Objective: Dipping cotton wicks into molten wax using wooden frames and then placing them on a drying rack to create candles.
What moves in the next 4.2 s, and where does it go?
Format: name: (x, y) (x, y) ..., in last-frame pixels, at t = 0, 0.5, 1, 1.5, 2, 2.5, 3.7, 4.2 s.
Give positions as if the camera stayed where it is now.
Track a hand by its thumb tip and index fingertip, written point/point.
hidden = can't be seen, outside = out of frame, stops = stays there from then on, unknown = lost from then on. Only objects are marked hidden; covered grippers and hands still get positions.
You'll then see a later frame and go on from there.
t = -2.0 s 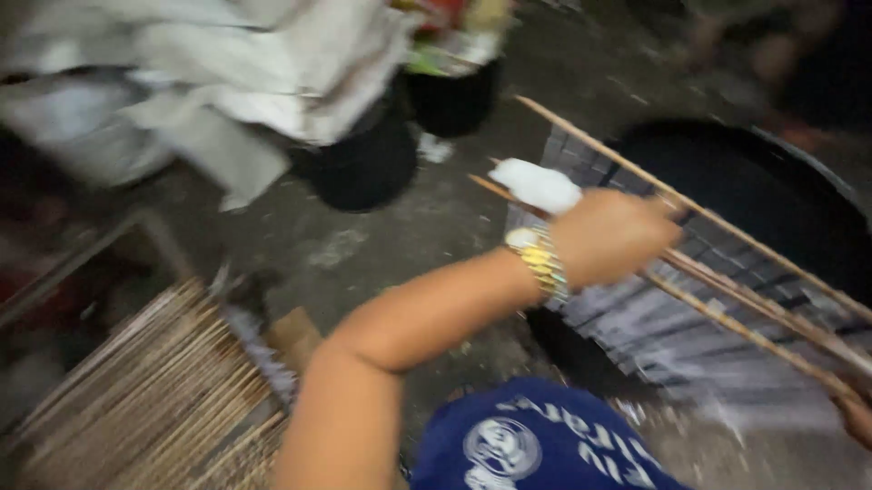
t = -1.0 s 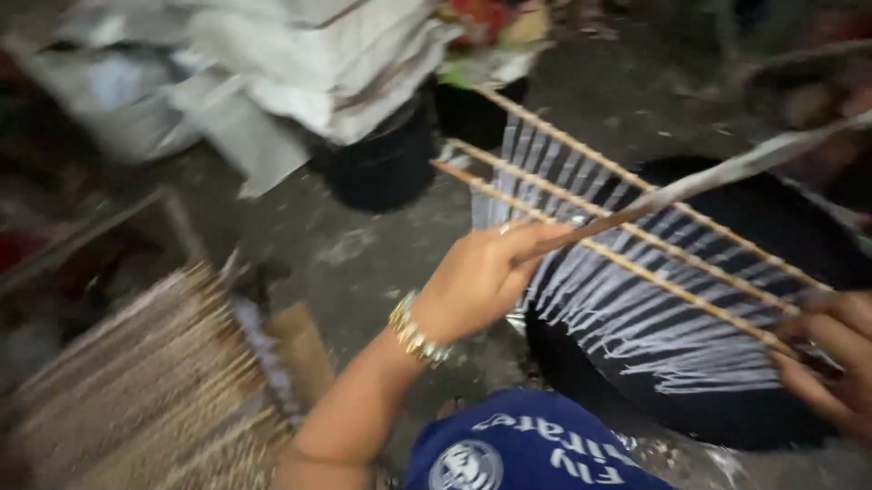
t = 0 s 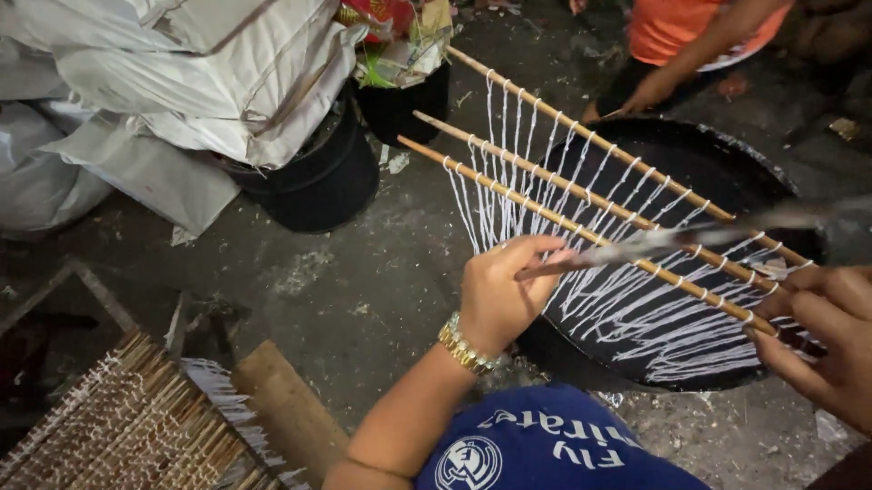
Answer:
three wooden rods with hanging white wicks: (606, 207) (596, 228) (589, 228) (596, 231) (594, 229) (600, 228) (600, 229) (594, 221)
wax-coated wooden stick: (688, 237) (703, 126) (717, 167) (725, 181) (719, 152) (727, 180) (776, 180) (814, 279)
white lump of wax: hidden hidden (439, 273) (453, 269) (450, 262) (448, 264) (483, 255) (494, 235)
left hand: (566, 257)/(565, 246) (581, 231)/(576, 240) (552, 227)/(567, 225) (570, 236)/(587, 214) (558, 217)/(568, 220) (554, 230)/(583, 207) (605, 230)/(632, 213) (628, 242)/(650, 241)
right hand: (757, 330)/(759, 312) (725, 334)/(736, 328) (724, 335)/(735, 331) (729, 334)/(740, 327) (728, 336)/(738, 326) (732, 332)/(746, 328) (736, 338)/(746, 327) (739, 344)/(745, 324)

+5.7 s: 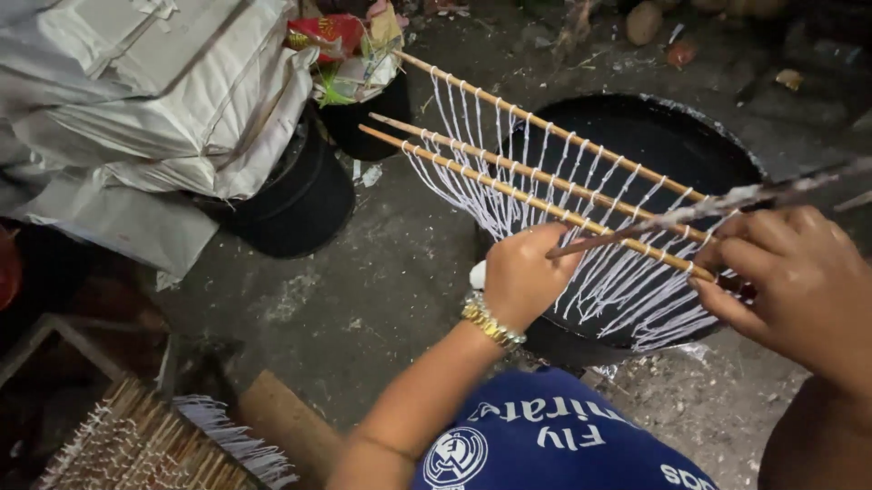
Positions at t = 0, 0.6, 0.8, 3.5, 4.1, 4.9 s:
three wooden rods with hanging white wicks: (552, 181) (555, 177) (557, 179) (684, 186) (743, 90) (574, 248)
wax-coated wooden stick: (708, 208) (724, 277) (765, 256) (580, 54) (387, 228) (374, 341)
white lump of wax: (478, 275) (480, 288) (486, 285) hidden (396, 372) (394, 475)
left hand: (572, 244)/(566, 236) (585, 260)/(594, 233) (583, 268)/(626, 223) (493, 180)/(519, 126) (399, 303)/(406, 286) (392, 400)/(398, 388)
right hand: (701, 276)/(707, 267) (707, 273)/(717, 256) (705, 273)/(716, 257) (858, 294)/(864, 283) (826, 145)/(838, 128) (632, 316)/(635, 310)

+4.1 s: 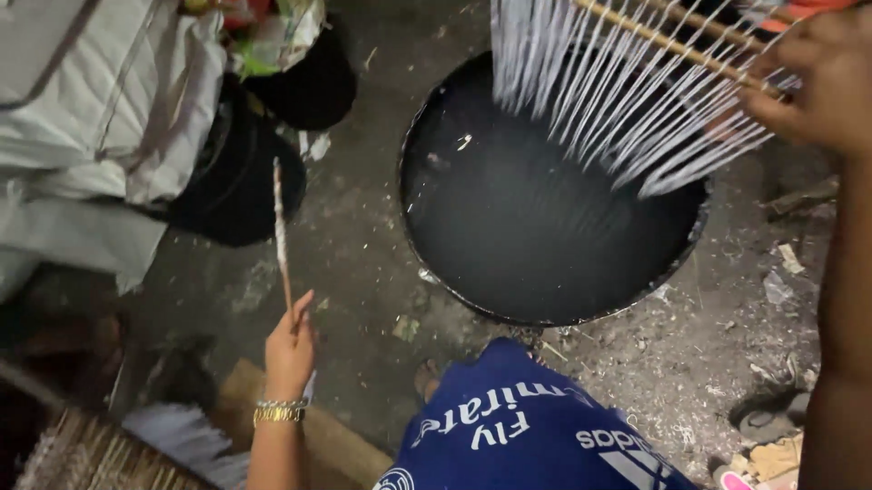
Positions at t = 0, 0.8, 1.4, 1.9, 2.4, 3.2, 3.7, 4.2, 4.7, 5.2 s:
three wooden rods with hanging white wicks: (654, 34) (501, 223) (523, 141) (525, 148) (523, 158) (521, 162) (522, 166) (518, 171) (517, 171) (517, 163)
wax-coated wooden stick: (281, 238) (314, 340) (337, 339) (362, 325) (360, 332) (367, 357) (364, 374) (359, 380) (357, 383) (359, 347)
white lump of wax: (308, 389) (345, 468) hidden hidden hidden hidden hidden hidden hidden hidden
left hand: (304, 317)/(314, 296) (338, 396)/(345, 382) (334, 390)/(343, 405) (352, 385)/(356, 374) (353, 390)/(355, 384) (357, 410)/(361, 402) (355, 426)/(360, 416) (349, 432)/(352, 423) (349, 435)/(352, 425) (353, 412)/(357, 402)
right hand: (742, 93)/(754, 72) (561, 290)/(565, 283) (600, 214)/(607, 204) (599, 220)/(604, 210) (591, 227)/(596, 218) (591, 234)/(596, 223) (591, 238)/(597, 227) (588, 244)/(594, 232) (586, 241)/(591, 230) (582, 229)/(588, 217)

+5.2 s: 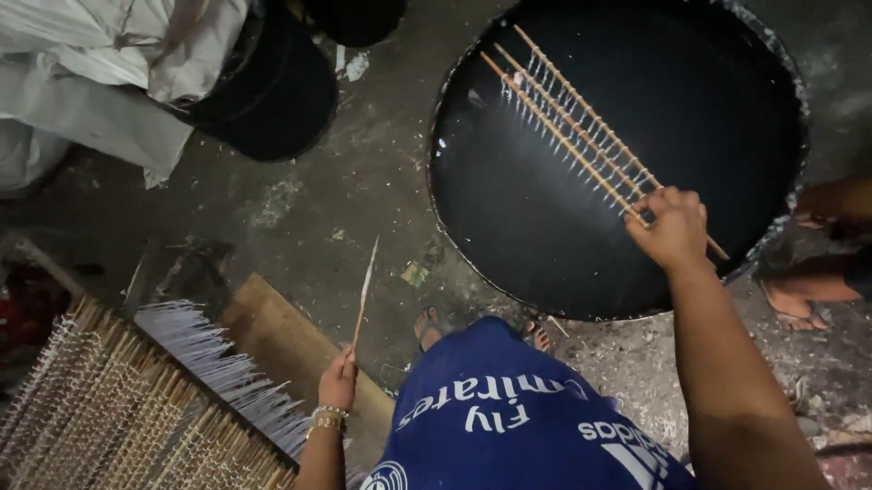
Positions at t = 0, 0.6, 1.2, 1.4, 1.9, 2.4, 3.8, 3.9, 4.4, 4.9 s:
three wooden rods with hanging white wicks: (572, 129) (594, 120) outside outside outside outside outside outside outside outside
wax-coated wooden stick: (365, 293) (454, 210) (609, 152) (629, 131) (619, 179) (567, 232) (610, 274) (626, 280) (654, 261) (619, 244)
white lump of wax: hidden hidden (351, 246) (367, 243) (415, 251) (367, 263) (389, 296) (395, 299) (433, 284) (373, 277)
left hand: (350, 356)/(355, 345) (385, 282)/(403, 266) (485, 209)/(508, 177) (498, 197)/(523, 166) (528, 217)/(545, 206) (480, 246)/(487, 252) (507, 286)/(526, 275) (515, 292)/(539, 274) (547, 276)/(570, 261) (497, 261)/(516, 253)
right hand: (627, 220)/(638, 207) (672, 216)/(681, 203) outside outside outside outside outside outside outside outside

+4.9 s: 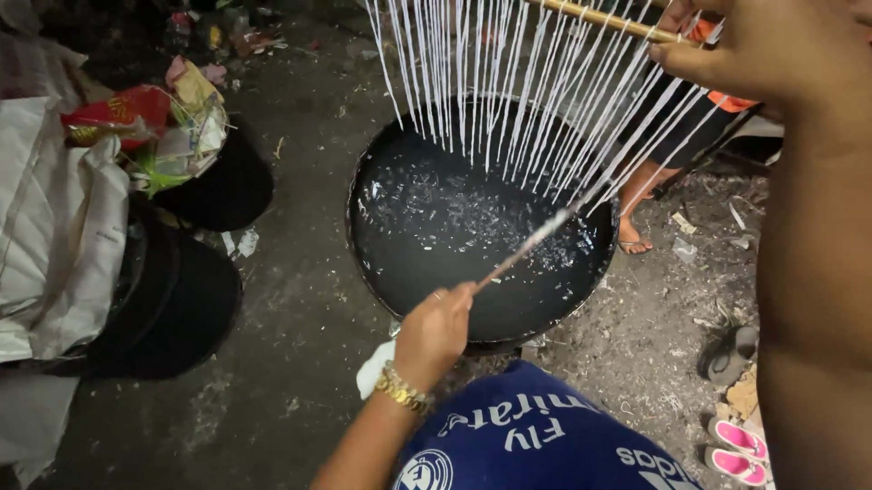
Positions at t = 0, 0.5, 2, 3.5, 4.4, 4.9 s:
three wooden rods with hanging white wicks: (559, 11) (547, 17) (559, 18) (561, 14) (531, 23) (536, 20)
wax-coated wooden stick: (534, 240) (582, 165) (543, 235) (517, 240) (489, 235) (482, 188)
white lump of wax: (375, 369) (400, 303) (378, 357) (363, 383) (390, 366) (359, 378)
left hand: (464, 298)/(473, 287) (505, 233)/(507, 211) (472, 293)/(477, 284) (447, 305)/(458, 294) (451, 286)/(458, 276) (426, 288)/(429, 261)
right hand: (667, 54)/(681, 42) (659, 70)/(664, 54) (664, 45)/(699, 19) (662, 47)/(682, 34) (639, 59)/(652, 43) (650, 58)/(665, 43)

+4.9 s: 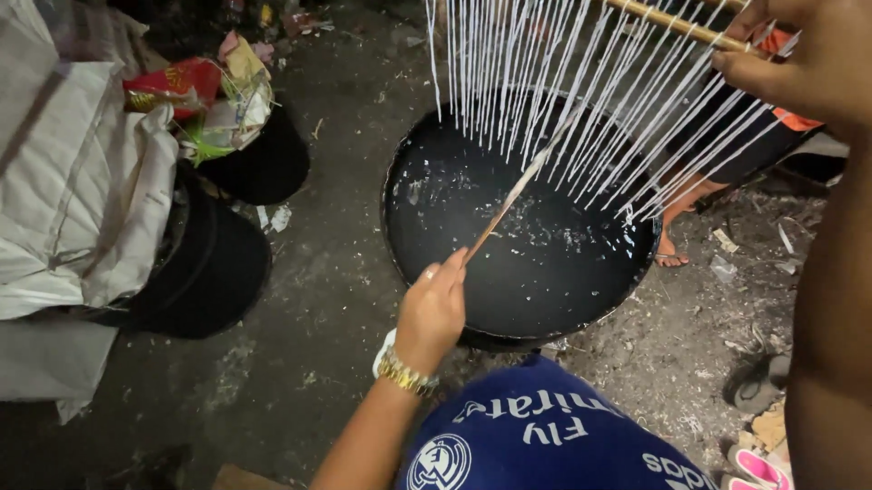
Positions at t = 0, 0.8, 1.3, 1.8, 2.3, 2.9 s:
three wooden rods with hanging white wicks: (599, 11) (608, 13) (617, 15) (617, 11) outside (599, 5)
wax-coated wooden stick: (525, 180) (531, 219) (543, 213) (521, 235) (475, 172) (515, 145)
white lump of wax: (384, 355) (422, 339) (400, 357) (402, 359) (346, 348) (368, 310)
left hand: (458, 275)/(463, 249) (487, 269)/(493, 261) (481, 283)/(485, 261) (470, 296)/(475, 293) (415, 268)/(419, 242) (447, 234)/(449, 208)
right hand: (718, 58)/(737, 42) (728, 45)/(747, 31) (751, 37)/(767, 22) (751, 31)/(761, 39) (748, 51)/(758, 43) (742, 96)/(761, 73)

